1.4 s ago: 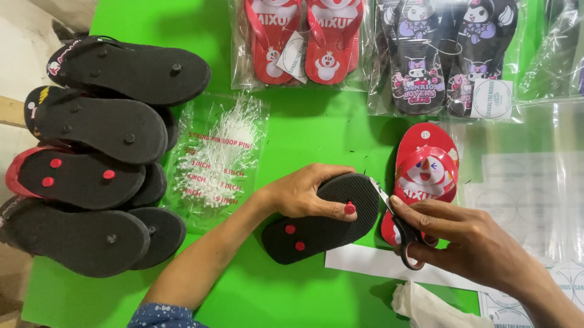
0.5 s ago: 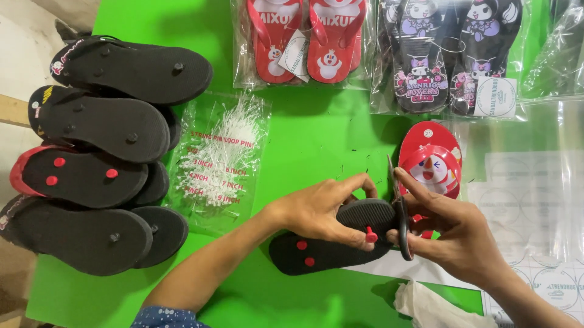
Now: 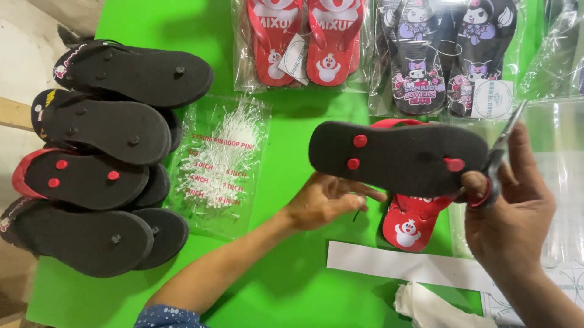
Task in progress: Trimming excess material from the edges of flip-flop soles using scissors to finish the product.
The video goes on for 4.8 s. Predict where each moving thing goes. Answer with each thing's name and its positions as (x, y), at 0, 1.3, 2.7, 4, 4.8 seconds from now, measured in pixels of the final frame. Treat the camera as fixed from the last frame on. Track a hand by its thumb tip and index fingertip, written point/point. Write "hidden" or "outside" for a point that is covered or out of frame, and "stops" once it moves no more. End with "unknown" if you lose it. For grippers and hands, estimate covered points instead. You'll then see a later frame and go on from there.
red flip-flop with black sole: (399, 159) (332, 146) (334, 141) (342, 144) (345, 146)
black-handled scissors: (495, 159) (416, 211) (417, 216) stops
left hand: (364, 202)/(377, 170) (351, 173)/(351, 148) (351, 173)/(355, 152) (353, 178)/(362, 145) (355, 184)/(365, 154)
right hand: (466, 177)/(515, 124) (396, 216)/(410, 176) (408, 215)/(403, 184) (424, 215)/(405, 185) (397, 220)/(398, 184)

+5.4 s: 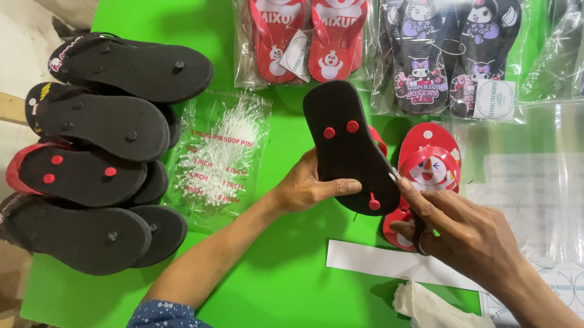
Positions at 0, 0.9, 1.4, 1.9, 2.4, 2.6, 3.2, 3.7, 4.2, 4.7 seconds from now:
red flip-flop with black sole: (351, 149) (354, 152) (358, 155) (361, 159) (363, 161) (363, 160) (361, 163) (357, 164) (359, 169) (361, 170)
black-handled scissors: (416, 217) (418, 218) (419, 220) (418, 220) (417, 218) (417, 219) (412, 222) (400, 223) stops
left hand: (360, 186)/(370, 156) (363, 190)/(373, 164) (364, 195)/(374, 163) (365, 197)/(376, 167) (367, 199)/(378, 168) (366, 199)/(378, 169) (359, 175)/(373, 159) (349, 165)/(360, 164) (353, 169)/(366, 166) (355, 172)/(365, 166)
right hand: (394, 221)/(399, 185) (410, 214)/(403, 186) (409, 213)/(405, 185) (414, 210)/(404, 183) (417, 206)/(402, 181) (420, 206)/(403, 181) (418, 233)/(401, 186) (401, 241)/(391, 195) (402, 244)/(395, 195) (402, 239)/(394, 193)

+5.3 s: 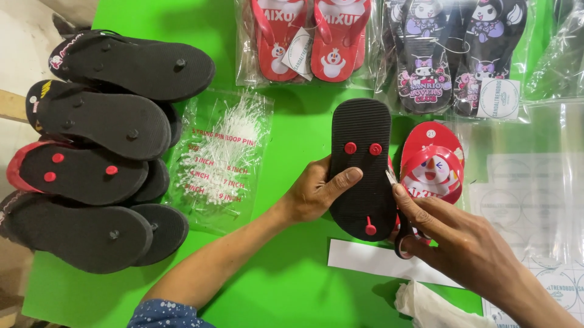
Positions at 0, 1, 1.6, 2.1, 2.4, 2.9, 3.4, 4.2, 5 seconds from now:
red flip-flop with black sole: (363, 169) (368, 172) (360, 169) (358, 220) (365, 228) (359, 177) (327, 139) (338, 138) (347, 145)
black-handled scissors: (402, 221) (404, 223) (402, 225) (432, 202) (436, 210) (430, 214) (392, 229) stops
left hand: (357, 172)/(367, 167) (362, 179)/(372, 170) (360, 172)/(369, 161) (355, 196)/(367, 169) (361, 178)/(387, 187) (380, 221)/(385, 168) (354, 179)/(360, 159) (360, 184)/(351, 140) (364, 199)/(354, 136)
right hand: (405, 235)/(396, 195) (406, 235)/(398, 195) (403, 236)/(394, 199) (416, 213)/(443, 189) (419, 212)/(444, 192) (410, 209)/(445, 196) (387, 238)/(387, 204) (395, 244)/(386, 210) (395, 245)/(389, 208)

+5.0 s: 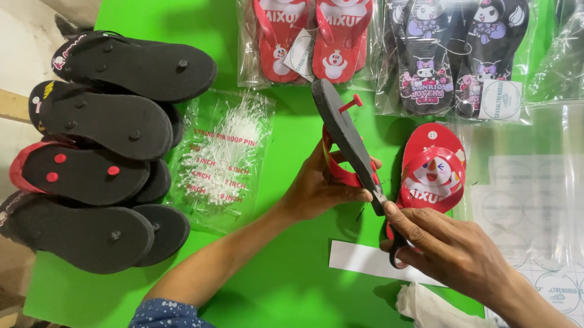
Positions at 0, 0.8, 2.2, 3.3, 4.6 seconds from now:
red flip-flop with black sole: (349, 146) (355, 153) (360, 158) (368, 169) (350, 144)
left hand: (365, 199)/(356, 136) (373, 208)/(364, 138) (376, 213)/(368, 141) (376, 216)/(380, 167) (356, 163)/(339, 145)
right hand: (396, 246)/(390, 208) (399, 237)/(390, 206) (395, 244)/(390, 205) (389, 249)/(388, 209) (396, 237)/(389, 193)

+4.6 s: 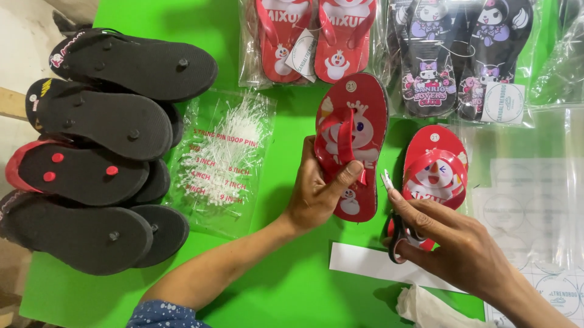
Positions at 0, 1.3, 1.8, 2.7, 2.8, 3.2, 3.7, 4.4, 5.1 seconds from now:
red flip-flop with black sole: (352, 146) (336, 137) (338, 137) (340, 141) (340, 141) (343, 144) (348, 148) (362, 151) (392, 158)
black-handled scissors: (397, 223) (390, 233) (389, 232) (389, 232) (389, 232) (389, 233) (391, 232) (411, 219) (457, 193)
left hand: (358, 166)/(341, 147) (344, 160)/(326, 141) (345, 158)/(326, 136) (349, 163)/(329, 140) (349, 163)/(330, 139) (350, 167)/(334, 141) (356, 172)/(335, 149) (364, 165)/(353, 129) (333, 153)/(376, 151)
right hand: (397, 240)/(391, 196) (392, 253)/(383, 207) (392, 252)/(384, 210) (391, 251)/(384, 209) (390, 250)/(383, 209) (388, 252)/(384, 209) (390, 252)/(385, 207) (408, 244)/(414, 197) (471, 182)/(468, 167)

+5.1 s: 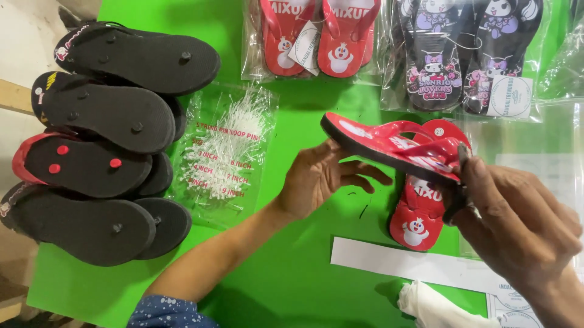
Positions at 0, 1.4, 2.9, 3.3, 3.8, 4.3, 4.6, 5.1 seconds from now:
red flip-flop with black sole: (394, 151) (355, 154) (372, 160) (376, 166) (375, 169) (377, 170) stops
black-handled scissors: (460, 187) (410, 223) (401, 221) (403, 223) (404, 222) (397, 226) (397, 228) (407, 227)
red flip-flop with winking snowman print: (426, 190) (426, 190) (426, 190) (426, 190) (426, 190) (426, 190) (437, 179) (444, 184)
left hand: (335, 146)/(378, 144) (369, 190)/(352, 139) (385, 201)/(370, 146) (390, 208)/(376, 149) (382, 205)/(378, 153) (385, 202)/(358, 114) (383, 206)/(354, 120) (384, 201)/(353, 124)
right hand: (474, 176)/(472, 161) (420, 229)/(401, 197) (404, 247)/(400, 198) (402, 250)/(403, 200) (406, 249)/(408, 201) (394, 249)/(400, 204) (394, 252)/(398, 204) (404, 252)/(408, 201)

